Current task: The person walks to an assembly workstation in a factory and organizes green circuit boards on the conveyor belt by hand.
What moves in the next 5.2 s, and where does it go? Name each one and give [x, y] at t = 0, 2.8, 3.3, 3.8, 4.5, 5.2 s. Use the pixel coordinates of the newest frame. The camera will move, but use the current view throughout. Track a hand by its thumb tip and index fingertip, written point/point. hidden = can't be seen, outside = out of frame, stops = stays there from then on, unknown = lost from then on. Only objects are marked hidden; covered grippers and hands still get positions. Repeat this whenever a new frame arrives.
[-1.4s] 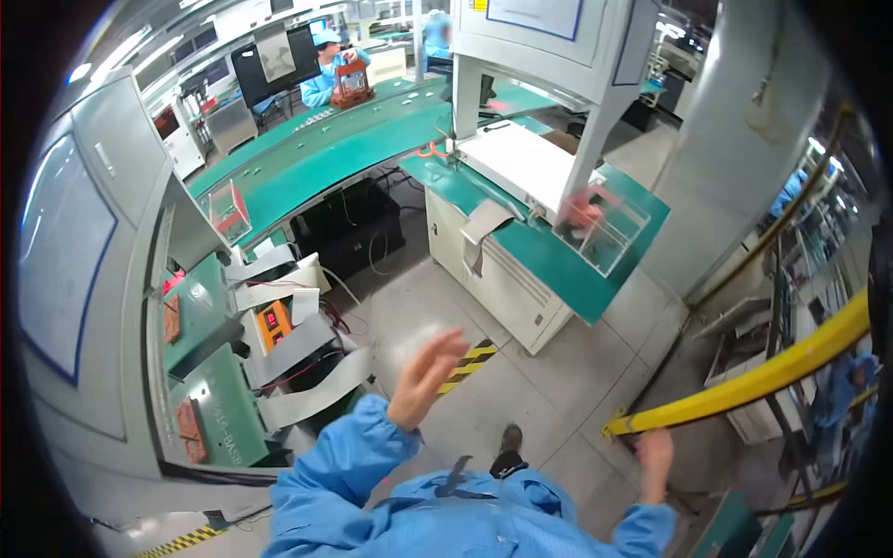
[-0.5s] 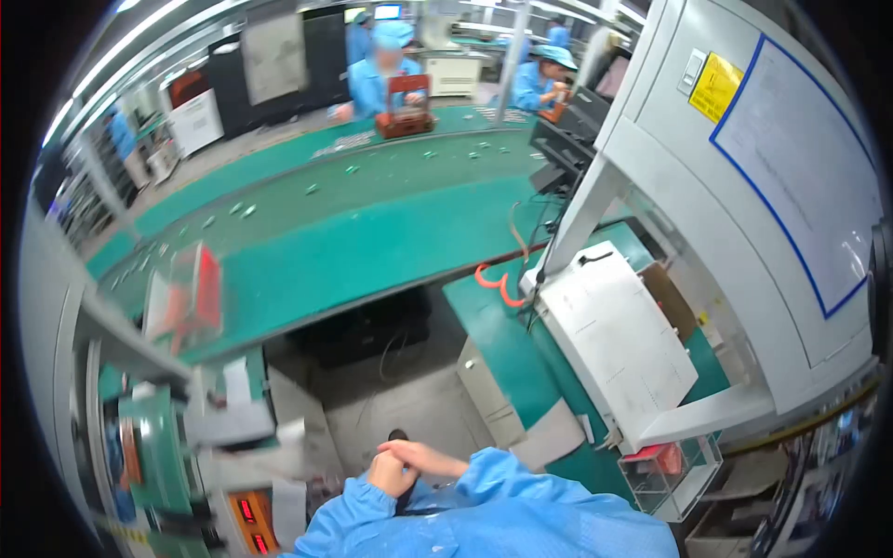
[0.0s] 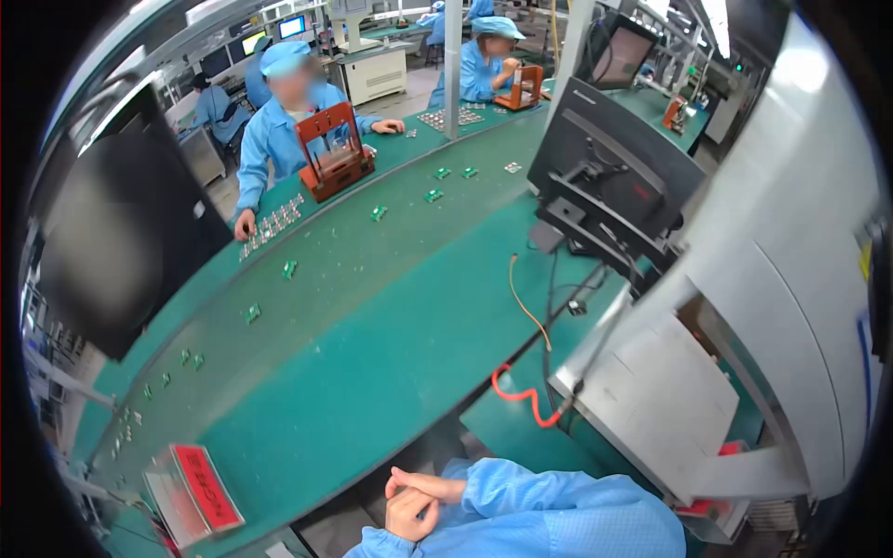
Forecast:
small green circuit board: [434, 195] [434, 195] [434, 195] [376, 229] [292, 286] hidden
small green circuit board: [378, 213] [378, 213] [378, 213] [378, 213] [270, 279] hidden

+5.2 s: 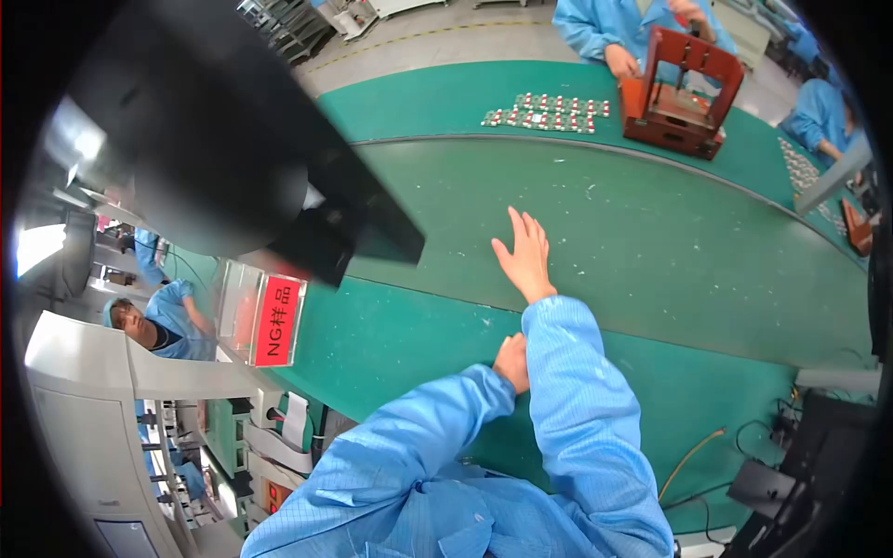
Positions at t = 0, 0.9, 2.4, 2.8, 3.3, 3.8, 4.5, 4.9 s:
small green circuit board: hidden hidden [274, 174] [274, 175] [262, 203] [244, 213] hidden hidden
left hand: [547, 364]/[546, 346] [321, 391]/[320, 388] [320, 366]/[316, 361] [323, 368]/[319, 364] [323, 367]/[318, 361] [316, 364]/[312, 360] [341, 507]/[342, 501] [344, 557]/[345, 554]
right hand: [493, 243]/[511, 209] [337, 293]/[337, 256] [282, 241]/[269, 227] [287, 179]/[284, 164] [274, 198]/[272, 181] [287, 234]/[284, 215] [293, 448]/[293, 444] [304, 534]/[311, 535]

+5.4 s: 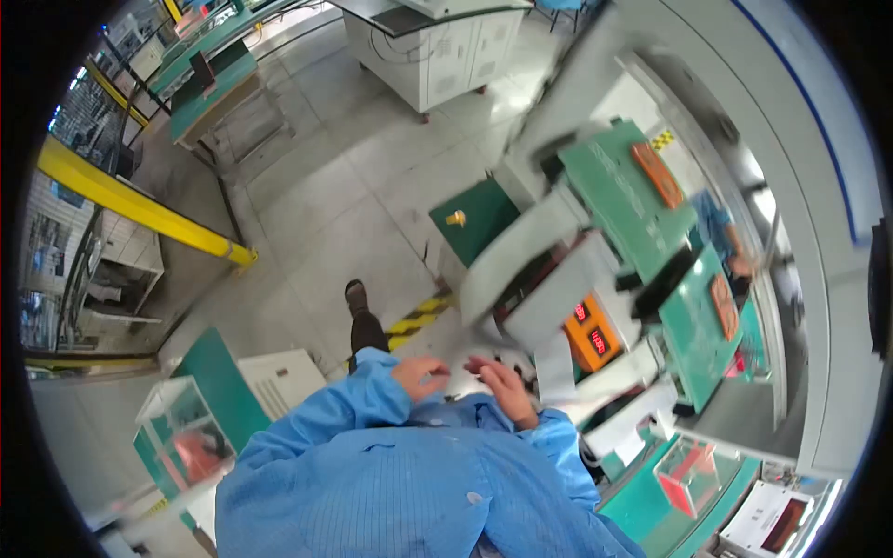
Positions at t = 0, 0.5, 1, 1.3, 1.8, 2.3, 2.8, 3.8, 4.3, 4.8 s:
left hand: [442, 383]/[445, 375] [359, 170]/[373, 164] [455, 25]/[461, 23] [526, 8]/[529, 5] [642, 39]/[657, 44] [714, 85]/[723, 93] [746, 146]/[749, 151] [782, 224]/[785, 229] [787, 251]/[789, 260] [783, 265]/[786, 272]
right hand: [481, 371]/[471, 359] [357, 148]/[346, 151] [463, 8]/[444, 14] [541, 1]/[519, 0] [656, 57]/[650, 54] [736, 104]/[733, 98] [767, 168]/[767, 171] [796, 229]/[794, 233] [793, 253]/[791, 257] [780, 264]/[779, 266]

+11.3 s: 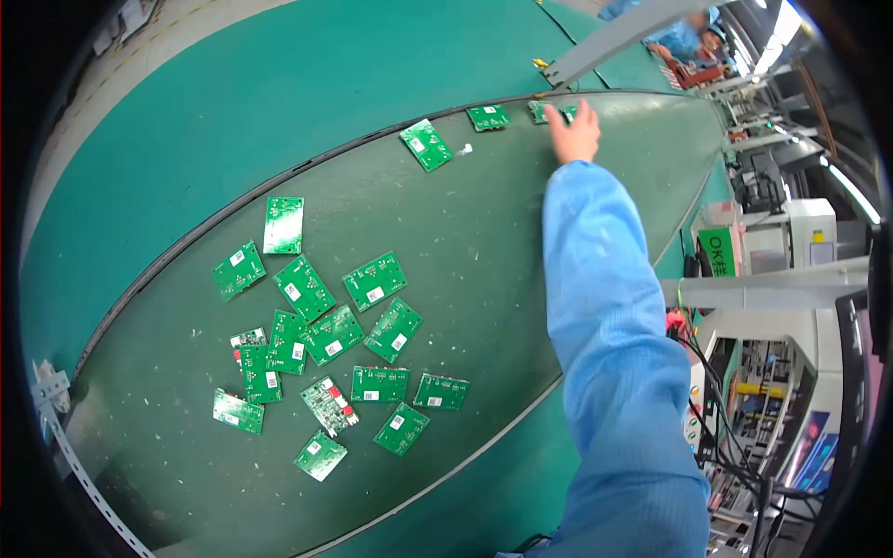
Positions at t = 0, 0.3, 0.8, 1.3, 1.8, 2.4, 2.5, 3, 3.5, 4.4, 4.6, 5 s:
small green circuit board: hidden [525, 124] [316, 209] hidden hidden hidden hidden hidden hidden hidden hidden hidden
small green circuit board: [487, 117] [487, 117] [297, 219] hidden hidden hidden hidden hidden hidden hidden hidden hidden
small green circuit board: [426, 145] [426, 145] [275, 226] [92, 387] hidden hidden hidden hidden hidden hidden hidden hidden
small green circuit board: [283, 225] [283, 225] [283, 225] [87, 458] hidden hidden hidden hidden hidden hidden hidden hidden
small green circuit board: [374, 280] [374, 280] [393, 285] hidden hidden hidden hidden hidden hidden hidden hidden hidden
circuit board with red connectors: [329, 406] [329, 406] [329, 406] [329, 406] [329, 406] [148, 499] hidden hidden hidden hidden hidden hidden
small green circuit board: [402, 428] [402, 428] [402, 428] [402, 428] [402, 428] [205, 522] [180, 536] hidden hidden hidden hidden hidden
circuit board with red connectors: hidden hidden hidden hidden [298, 479] [197, 502] [171, 517] hidden hidden [142, 556] stops

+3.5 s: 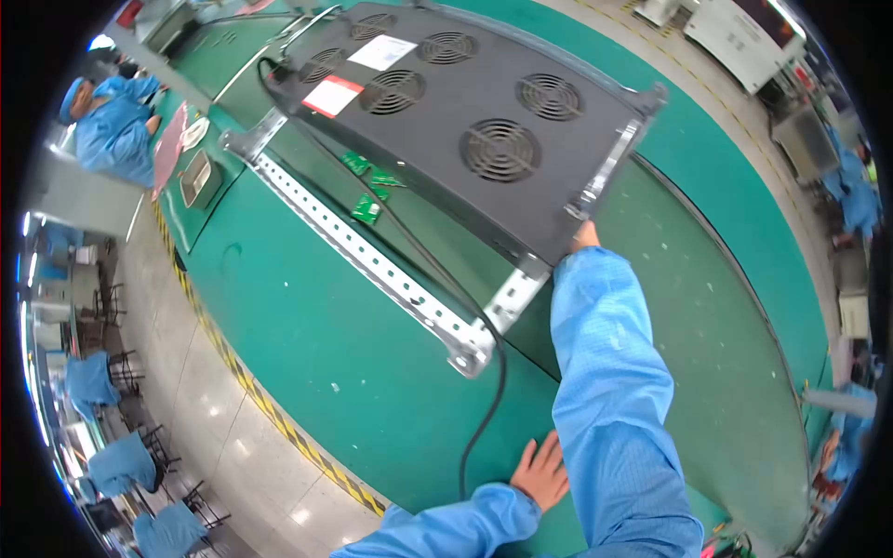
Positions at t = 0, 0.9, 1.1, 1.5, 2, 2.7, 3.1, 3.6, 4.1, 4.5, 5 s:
circuit board with red connectors: hidden [362, 164] [362, 164] [362, 164] [362, 164] [416, 195] [406, 198] [383, 181] hidden hidden hidden
left hand: [571, 476]/[569, 454] [566, 483]/[576, 459] [564, 480]/[574, 453] [561, 527]/[576, 506] [216, 296]/[216, 282] [214, 258]/[212, 240] stops
right hand: [552, 192]/[561, 168] [440, 210]/[431, 185] [476, 229]/[464, 203] [615, 369]/[615, 342] [338, 206]/[346, 177] [397, 224]/[410, 183] [434, 234]/[461, 210] [369, 209]/[411, 170] [295, 135]/[325, 133] [317, 190]/[334, 167] [375, 177]/[398, 150]

